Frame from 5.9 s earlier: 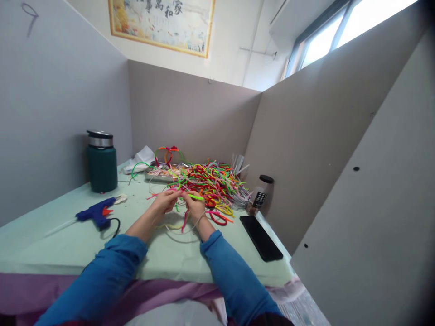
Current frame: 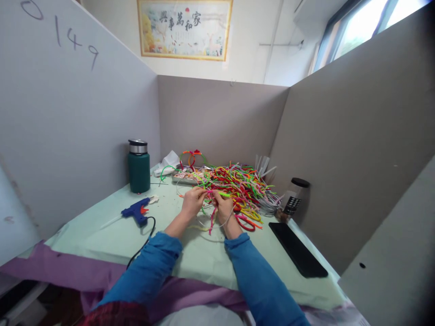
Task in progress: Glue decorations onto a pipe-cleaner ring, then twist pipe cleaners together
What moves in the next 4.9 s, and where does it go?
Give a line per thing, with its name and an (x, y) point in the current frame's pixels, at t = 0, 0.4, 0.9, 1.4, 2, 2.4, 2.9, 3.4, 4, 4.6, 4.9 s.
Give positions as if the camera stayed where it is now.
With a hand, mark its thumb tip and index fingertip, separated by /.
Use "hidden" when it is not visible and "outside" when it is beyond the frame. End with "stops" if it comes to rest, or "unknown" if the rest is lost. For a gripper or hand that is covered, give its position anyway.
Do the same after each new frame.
left hand: (207, 193)/(210, 193) (208, 190)/(208, 193) (209, 192)/(205, 200) (207, 196)/(207, 195) (209, 192)/(207, 199) (207, 189)/(207, 200) (210, 190)/(211, 197) (205, 187)/(207, 194) (205, 192)/(203, 197) (208, 195)/(207, 191) (207, 194)/(208, 194)

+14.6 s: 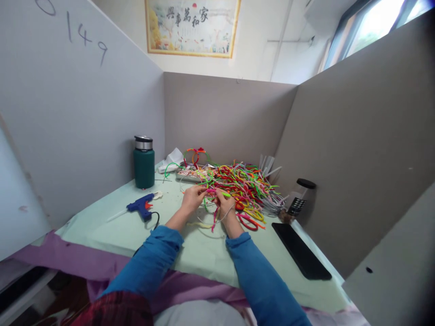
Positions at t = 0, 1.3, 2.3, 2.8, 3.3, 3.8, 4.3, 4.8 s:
ring wrapped with pink and green pipe cleaners: (213, 194) (214, 193) (211, 194) (214, 193) (218, 167) (204, 160) (200, 162) (199, 159)
left hand: (207, 192)/(209, 190) (210, 196)/(210, 196) (207, 191)/(206, 196) (208, 192)/(209, 191) (211, 167)/(211, 169) (202, 164)/(201, 162) (197, 163)/(196, 167) (193, 157)/(195, 157)
right hand: (217, 189)/(215, 193) (218, 190)/(217, 191) (216, 191)/(214, 193) (217, 188)/(215, 191) (219, 158)/(217, 163) (205, 155)/(205, 157) (201, 160)/(201, 160) (201, 155)/(200, 155)

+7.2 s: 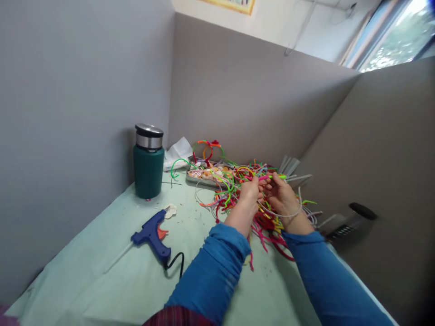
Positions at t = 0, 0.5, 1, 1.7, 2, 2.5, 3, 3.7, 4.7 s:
ring wrapped with pink and green pipe cleaners: (271, 180) (256, 190) (256, 186) (259, 191) (268, 194) (260, 195) (259, 195) (273, 202) (260, 216)
right hand: (273, 172)/(272, 177) (256, 202)/(254, 199) (251, 200)/(249, 197) (251, 193)/(249, 192) (261, 193)/(258, 195) (250, 194)/(249, 196) (250, 194)/(249, 197) (263, 197)/(260, 198) (258, 210)/(255, 219)

